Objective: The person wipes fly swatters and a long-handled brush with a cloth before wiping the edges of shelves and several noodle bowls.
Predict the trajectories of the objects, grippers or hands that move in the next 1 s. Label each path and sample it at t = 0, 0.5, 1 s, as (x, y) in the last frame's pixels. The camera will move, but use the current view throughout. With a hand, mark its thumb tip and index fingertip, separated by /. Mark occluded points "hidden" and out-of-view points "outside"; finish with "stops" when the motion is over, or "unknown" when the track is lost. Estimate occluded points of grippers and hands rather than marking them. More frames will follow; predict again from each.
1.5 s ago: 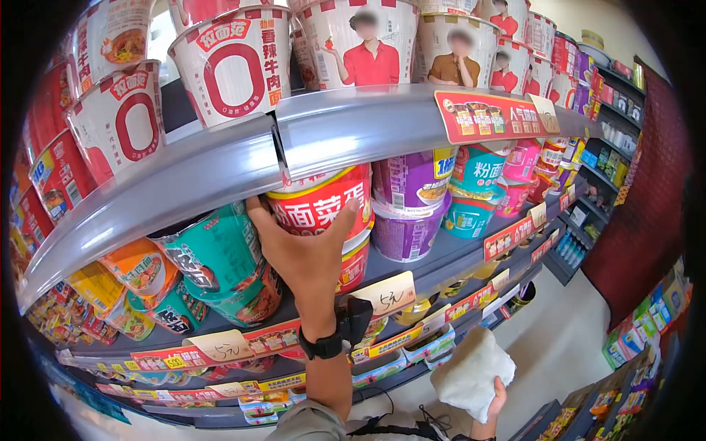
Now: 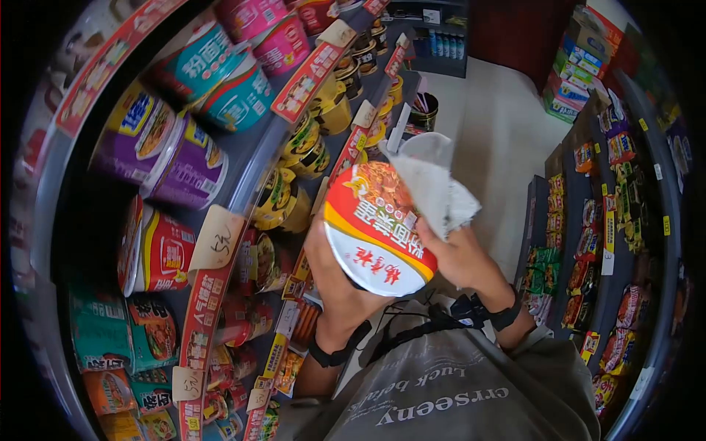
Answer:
red and white noodle bowl: (378, 229) (477, 244) (496, 266)
white cleaning cloth: (432, 185) (493, 200) (502, 206)
left hand: (411, 274)/(331, 220) (483, 272)/(456, 208) (500, 281)/(478, 223)
right hand: (414, 230)/(414, 201) (486, 247)/(475, 206) (499, 242)/(484, 205)

